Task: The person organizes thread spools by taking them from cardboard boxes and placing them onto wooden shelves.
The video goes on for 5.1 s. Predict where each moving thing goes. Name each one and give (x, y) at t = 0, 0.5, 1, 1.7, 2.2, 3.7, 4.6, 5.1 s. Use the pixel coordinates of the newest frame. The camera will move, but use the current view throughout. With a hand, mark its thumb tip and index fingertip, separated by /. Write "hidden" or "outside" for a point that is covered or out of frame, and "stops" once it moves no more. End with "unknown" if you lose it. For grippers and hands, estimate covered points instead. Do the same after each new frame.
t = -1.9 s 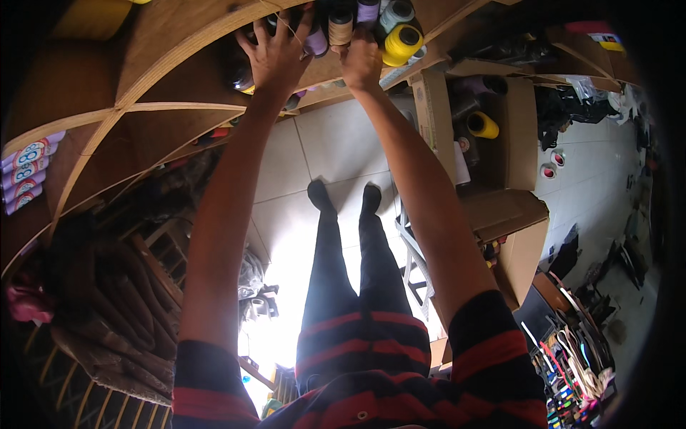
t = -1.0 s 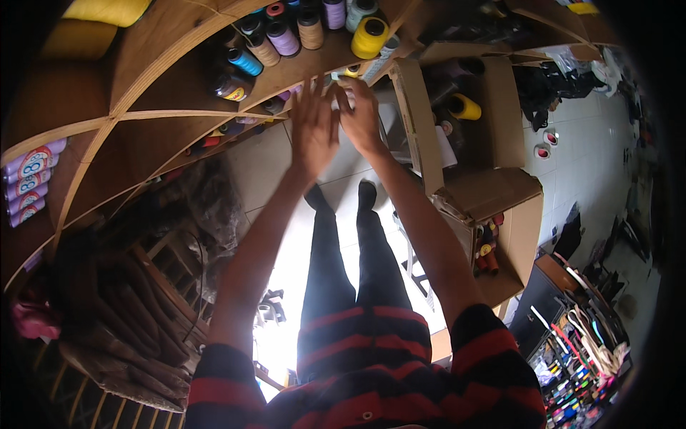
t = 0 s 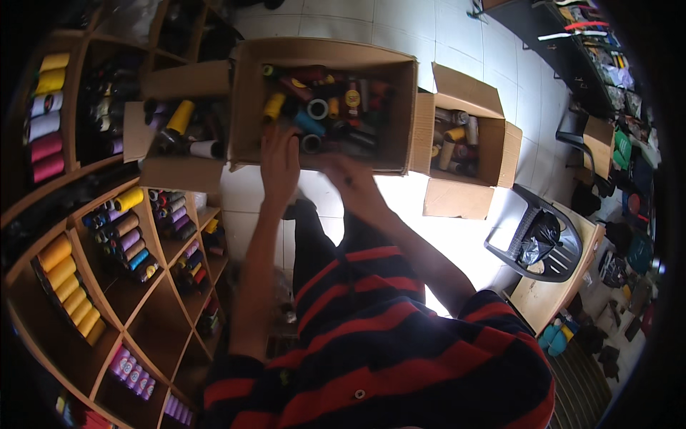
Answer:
red thread spool: hidden hidden hidden (371, 104) (239, 139) (127, 214) stops
green thread spool: hidden hidden hidden (367, 132) (237, 181) (185, 268) (144, 257) (142, 256)
left hand: (295, 142)/(292, 133) (294, 135)/(287, 138) (297, 136)/(293, 139) (309, 128)/(304, 135) (291, 166)/(259, 158) (211, 253)/(195, 258) (161, 243)/(151, 252) (171, 248)/(163, 254)
right hand: (325, 176)/(319, 156) (350, 118)/(371, 101) (358, 111)/(377, 96) (386, 111)/(379, 86) (269, 144)/(235, 114) (125, 207)/(117, 213) (159, 245)/(150, 237) (157, 249)/(150, 239)

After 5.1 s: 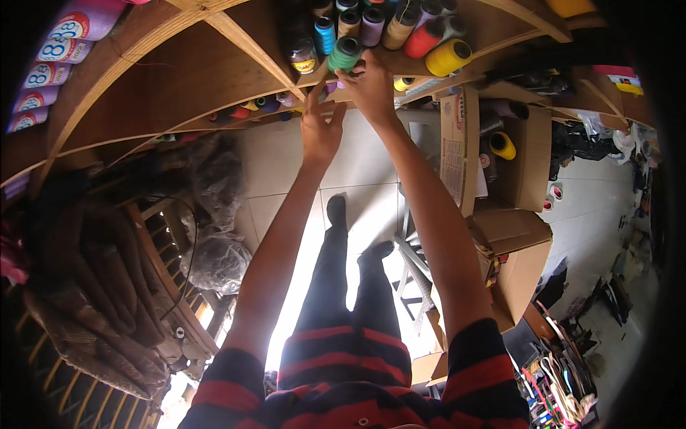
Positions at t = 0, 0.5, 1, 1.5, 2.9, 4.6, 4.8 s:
left hand: (344, 106)/(324, 82) (331, 158)/(327, 145) (445, 187)/(449, 182) (503, 268)/(504, 266) (492, 271)/(486, 268) (316, 135)/(333, 139) (336, 136)/(347, 140)
right hand: (335, 73)/(352, 60) (343, 84)/(366, 63) (499, 239)/(513, 234) (496, 301)/(499, 299) (466, 243)/(469, 237) (343, 56)/(363, 38) (355, 69)/(373, 48)

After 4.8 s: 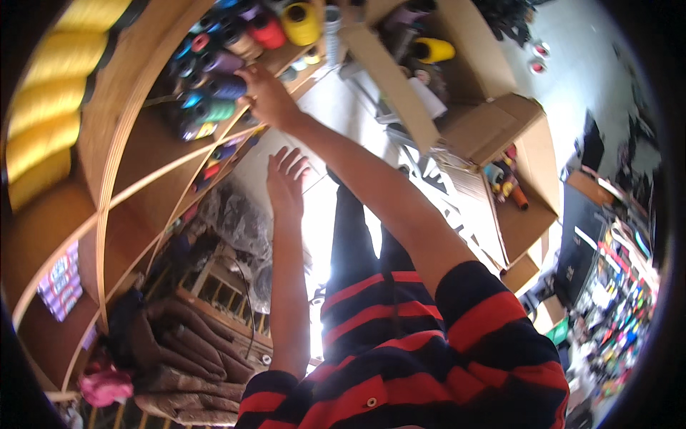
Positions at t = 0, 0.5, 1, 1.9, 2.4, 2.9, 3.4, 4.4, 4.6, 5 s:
orange thread spool: (518, 197) (518, 197) (517, 200) (532, 186) (537, 170) (455, 113) (266, 82) (252, 67) (247, 64) (245, 70)
light grey thread spool: hidden hidden (511, 185) (511, 185) (488, 181) (515, 196) (510, 134) (286, 56) (277, 54) (265, 52)
left hand: (272, 155)/(288, 148) (430, 121)/(429, 116) (472, 141)/(463, 128) (507, 194)/(516, 173) (521, 182)/(515, 165) (440, 115)/(418, 90) (284, 82)/(257, 85) (280, 84)/(242, 76) (285, 87)/(249, 76) (295, 100)/(262, 81)
right hand: (244, 97)/(241, 71) (499, 160)/(501, 154) (511, 193)/(502, 194) (523, 193)/(518, 188) (484, 191)/(493, 189) (511, 197)/(519, 195) (508, 141)/(516, 134) (286, 64)/(290, 39) (279, 66)/(288, 45) (283, 68)/(288, 55)

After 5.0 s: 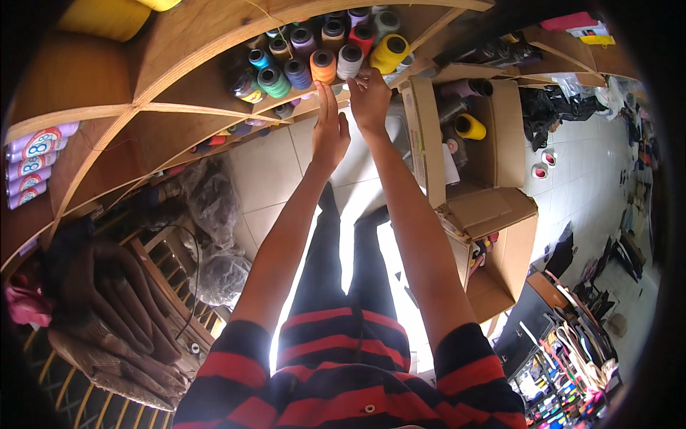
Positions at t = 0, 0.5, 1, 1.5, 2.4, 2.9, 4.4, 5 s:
white thread spool: hidden hidden hidden (518, 271) (473, 255) (466, 253) (374, 68) (372, 67)
left hand: (342, 114)/(325, 82) (333, 116)/(331, 95) (300, 97)/(303, 87) (347, 135)/(347, 128) (472, 248)/(473, 244) (471, 249)/(472, 246) (203, 339)/(209, 289) (222, 412)/(219, 405)
right hand: (346, 80)/(357, 72) (347, 87)/(356, 76) (373, 175)/(379, 163) (462, 262)/(465, 255) (463, 256)/(471, 251) (457, 253)/(465, 248) (363, 76)/(381, 71) (364, 72)/(387, 61)

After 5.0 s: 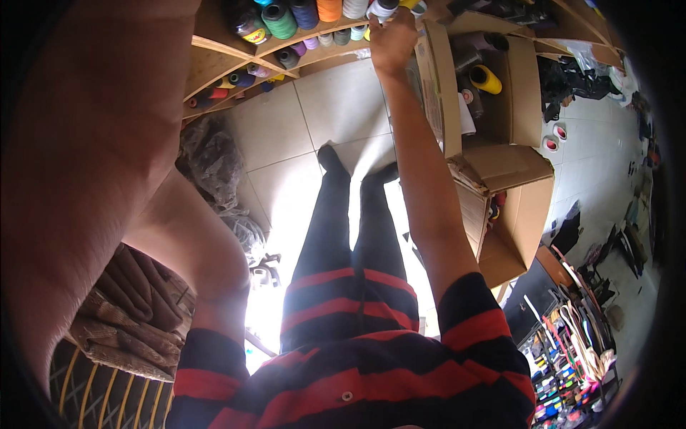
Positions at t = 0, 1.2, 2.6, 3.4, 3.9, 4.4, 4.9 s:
white thread spool: (383, 9) (371, 1) (370, 2) (379, 4) (384, 7) (379, 1) outside
left hand: (195, 386)/(168, 375) (378, 21)/(357, 24) (287, 44)/(282, 47) (315, 37)/(296, 51) (303, 30)/(286, 48) (298, 33)/(286, 46) (308, 67)/(303, 74)
right hand: (374, 14)/(398, 4) (389, 23)/(395, 19) (325, 59)/(329, 51) (363, 23)/(386, 24) (370, 15)/(390, 9) (368, 17)/(385, 12) (363, 16)/(383, 12)

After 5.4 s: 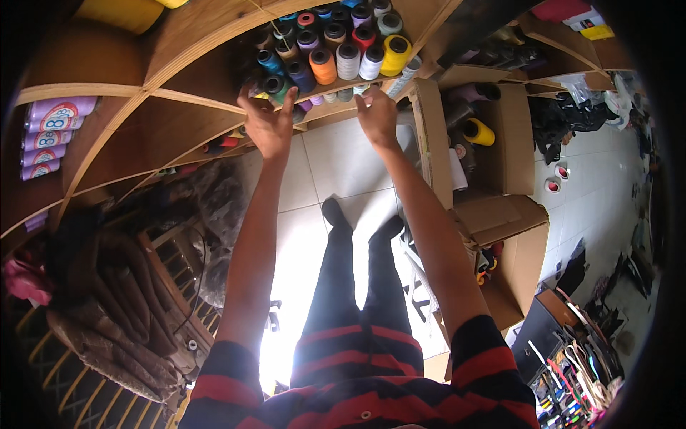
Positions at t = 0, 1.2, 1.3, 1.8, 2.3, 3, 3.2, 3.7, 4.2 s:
green thread spool: (279, 90) (287, 182) (289, 182) (303, 188) (326, 200) (352, 210) (354, 208) (345, 208) (337, 214)
white thread spool: (371, 62) (371, 62) (371, 62) (371, 62) hidden hidden hidden (361, 16) hidden
left hand: (294, 90)/(256, 89) (299, 190)/(279, 174) (301, 191)/(281, 174) (316, 199)/(295, 179) (334, 207)/(316, 190) (350, 219)/(338, 201) (352, 218)/(341, 199) (346, 219)/(332, 200) (342, 225)/(327, 205)
right hand: (354, 98)/(362, 97) (294, 74)/(294, 54) (312, 64)/(305, 47) (316, 60)/(311, 53) (332, 59)/(325, 40) (336, 48)/(330, 33) (365, 51)/(361, 38) (379, 2)/outside outside

